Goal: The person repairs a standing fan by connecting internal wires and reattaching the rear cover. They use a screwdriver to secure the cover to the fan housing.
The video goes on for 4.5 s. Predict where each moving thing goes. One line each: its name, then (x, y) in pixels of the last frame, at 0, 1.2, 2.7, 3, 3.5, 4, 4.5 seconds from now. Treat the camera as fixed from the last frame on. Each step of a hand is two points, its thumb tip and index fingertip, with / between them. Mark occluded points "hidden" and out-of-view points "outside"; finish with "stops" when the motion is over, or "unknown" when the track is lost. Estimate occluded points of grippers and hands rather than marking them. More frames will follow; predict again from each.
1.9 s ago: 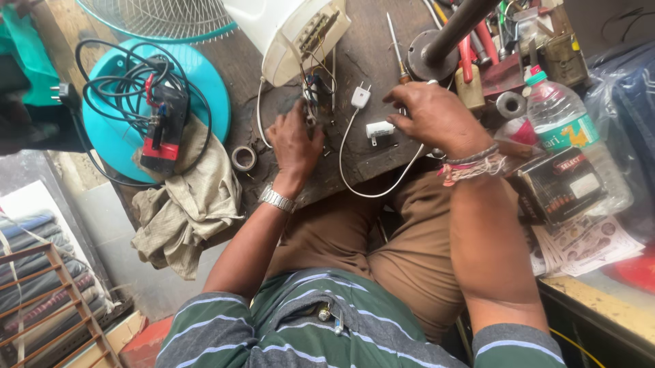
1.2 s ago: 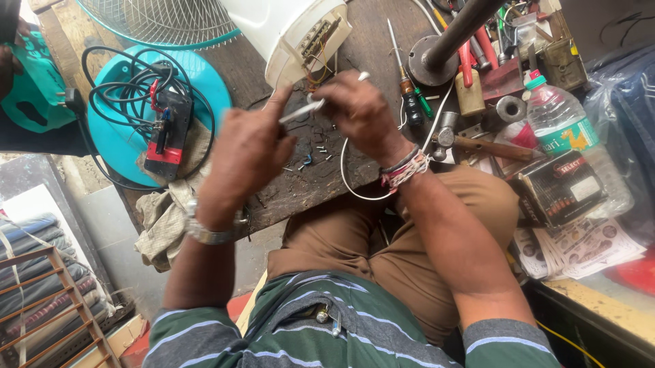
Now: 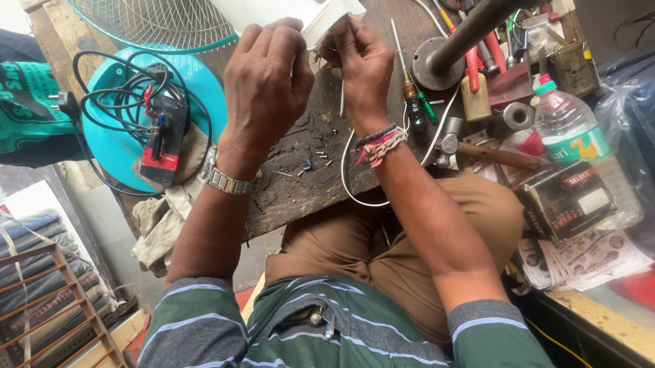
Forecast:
fan with white housing and wire grille: (281, 10) (285, 22) (289, 40) stops
white fan power cord: hidden (283, 67) (318, 168) (320, 175) (316, 168) (321, 170) (315, 127)
capacitor with wire bundle: hidden (335, 82) (334, 104) stops
left hand: (300, 47)/(298, 43) (299, 86)/(292, 86) (297, 116)/(298, 105) (293, 131)/(301, 122) (288, 140)/(290, 131) (300, 161)/(310, 157) (300, 129)/(299, 121)
right hand: (340, 30)/(329, 30) (336, 16)/(327, 19) (375, 140)/(350, 123) (368, 136)/(350, 129) (380, 119)/(370, 100) (364, 132)/(351, 123) (322, 137)/(321, 119)

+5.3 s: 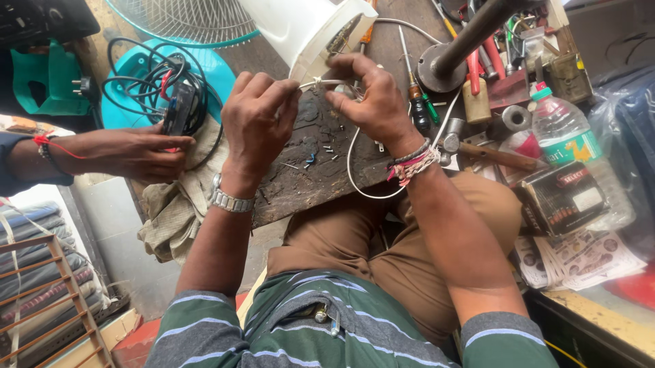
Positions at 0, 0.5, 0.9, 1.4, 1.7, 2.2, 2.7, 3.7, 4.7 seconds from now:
white fan power cord: (317, 82) (310, 71) (307, 71) (313, 64) (314, 66) (309, 70) (308, 69) (320, 62) (358, 55)
left hand: (298, 92)/(293, 88) (300, 84)/(299, 71) (308, 81)/(295, 71) (317, 71)/(301, 33) (316, 72)/(301, 33) (315, 78)/(299, 43) (316, 80)/(297, 41) (313, 65)/(303, 37) (314, 74)/(311, 29)
right hand: (328, 94)/(331, 67) (320, 78)/(316, 73) (320, 71)/(315, 73) (332, 54)/(320, 63) (325, 65)/(317, 56) (320, 69)/(312, 63) (317, 66)/(310, 62) (365, 117)/(374, 83) (369, 27)/(370, 22)

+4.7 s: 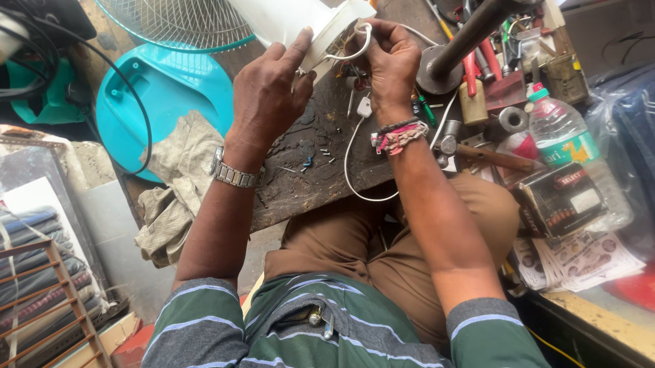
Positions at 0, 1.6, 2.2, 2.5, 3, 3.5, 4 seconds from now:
fan with white housing and wire grille: (292, 20) (308, 11) (306, 7) (307, 7) (308, 6) (302, 3) (299, 8)
white fan power cord: (353, 53) (371, 24) (375, 7) (377, 10) (379, 16) stops
capacitor with wire bundle: (355, 79) (335, 67) (350, 56) (353, 59) (350, 56) (345, 53) hidden
left hand: (310, 73)/(306, 28) (335, 51)/(330, 23) (327, 33)/(329, 9) unknown
right hand: (363, 26)/(365, 22) (357, 20)/(358, 19) (358, 88)/(376, 55) (346, 78)/(357, 59) (326, 48)/(325, 52) (343, 73)/(341, 64) (376, 18)/outside

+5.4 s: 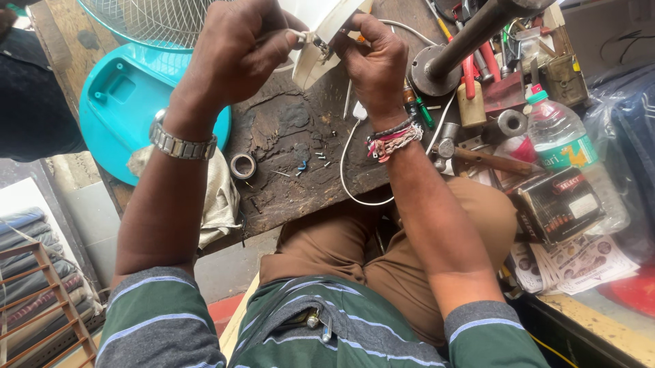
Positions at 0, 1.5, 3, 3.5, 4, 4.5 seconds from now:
white fan power cord: (299, 37) (310, 61) (303, 53) (288, 59) (274, 64) (257, 66)
left hand: (296, 37)/(280, 40) (320, 58)/(319, 39) (318, 55)/(307, 39) (325, 46)/(324, 9) (324, 33)/outside (321, 44)/outside
right hand: (331, 37)/(338, 25) (326, 52)/(326, 42) (352, 42)/(369, 14) (360, 18)/(362, 10) (359, 94)/(360, 74) (378, 98)/(374, 89)

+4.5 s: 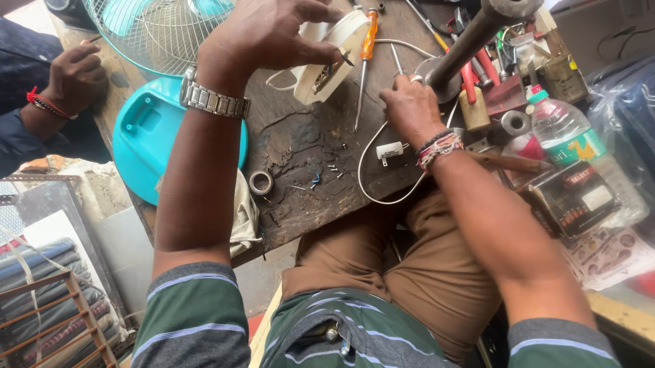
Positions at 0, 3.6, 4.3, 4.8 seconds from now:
fan with white housing and wire grille: (307, 36) hidden (325, 46) (320, 39)
round teal plastic cover: (178, 141) (188, 121) (279, 146) (307, 161)
white fan power cord: (276, 82) hidden (293, 77) (311, 89)
right hand: (386, 107)/(382, 98) (220, 196)/(214, 187) (333, 199)/(304, 178) (358, 202)/(336, 194)

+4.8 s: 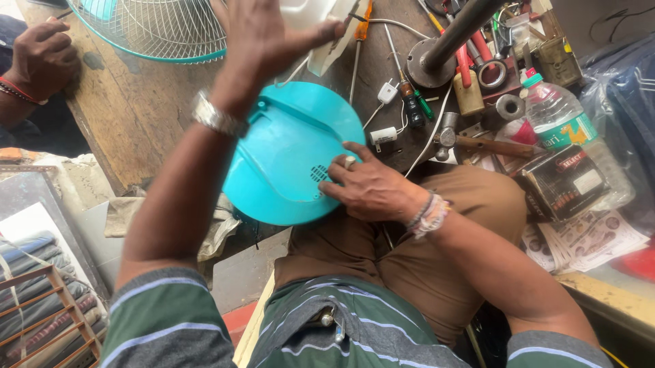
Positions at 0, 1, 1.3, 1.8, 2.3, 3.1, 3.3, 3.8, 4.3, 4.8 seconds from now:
fan with white housing and wire grille: (302, 15) outside (307, 1) outside (314, 3) outside (268, 10) (275, 14) (277, 8) (275, 6)
round teal plastic cover: (292, 153) (366, 107) (383, 86) (378, 83) (380, 83) (383, 74) (378, 72) (372, 70) (345, 56) (328, 38)
white fan power cord: (294, 72) hidden hidden hidden (332, 25) (263, 41) (250, 45) (260, 46) (265, 49) (271, 44)
left hand: (335, 37)/outside (343, 22)/outside (344, 23)/outside (337, 26)/outside outside outside outside outside outside outside
right hand: (347, 191)/(324, 184) (405, 161)/(386, 145) (421, 122)/(403, 112) (425, 106)/(462, 56) (417, 106)/(447, 61) (420, 106)/(430, 86) (418, 102)/(425, 77) (420, 114)/(418, 72) (326, 91)/(381, 20) (300, 94)/(374, 0)

